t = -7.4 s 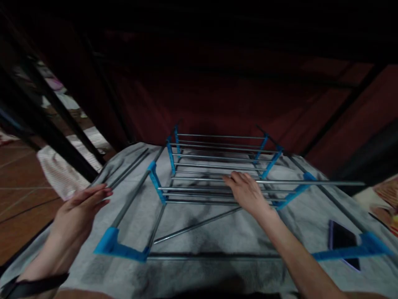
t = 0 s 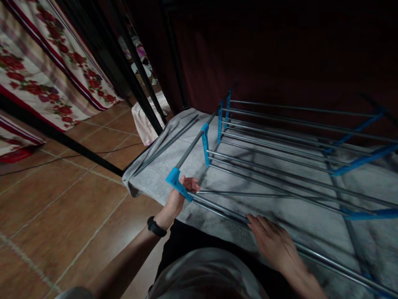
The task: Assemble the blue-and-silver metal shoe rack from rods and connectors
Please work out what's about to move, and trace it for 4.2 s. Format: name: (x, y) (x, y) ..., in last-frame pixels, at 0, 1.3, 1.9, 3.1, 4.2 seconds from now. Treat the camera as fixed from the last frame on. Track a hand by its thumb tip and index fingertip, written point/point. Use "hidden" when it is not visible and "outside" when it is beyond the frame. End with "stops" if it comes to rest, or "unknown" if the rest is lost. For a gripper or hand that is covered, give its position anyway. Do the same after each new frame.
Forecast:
left hand: (183, 176)/(197, 183) (185, 177)/(200, 186) (185, 177)/(201, 187) (185, 182)/(200, 189) (187, 182)/(200, 190)
right hand: (254, 228)/(247, 219) (253, 230)/(245, 222) (251, 227)/(242, 222) (239, 228)/(232, 220) (239, 227)/(233, 222)

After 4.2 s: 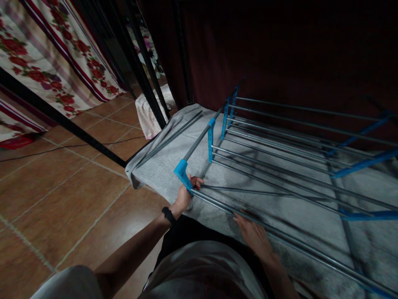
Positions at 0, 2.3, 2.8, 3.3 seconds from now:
silver metal rod: (267, 228) (259, 222) stops
silver metal rod: (266, 193) (266, 193) (251, 188) (247, 192)
right hand: (239, 221)/(233, 217) (242, 242)/(236, 235) (249, 191)/(246, 187) (247, 198)/(244, 195)

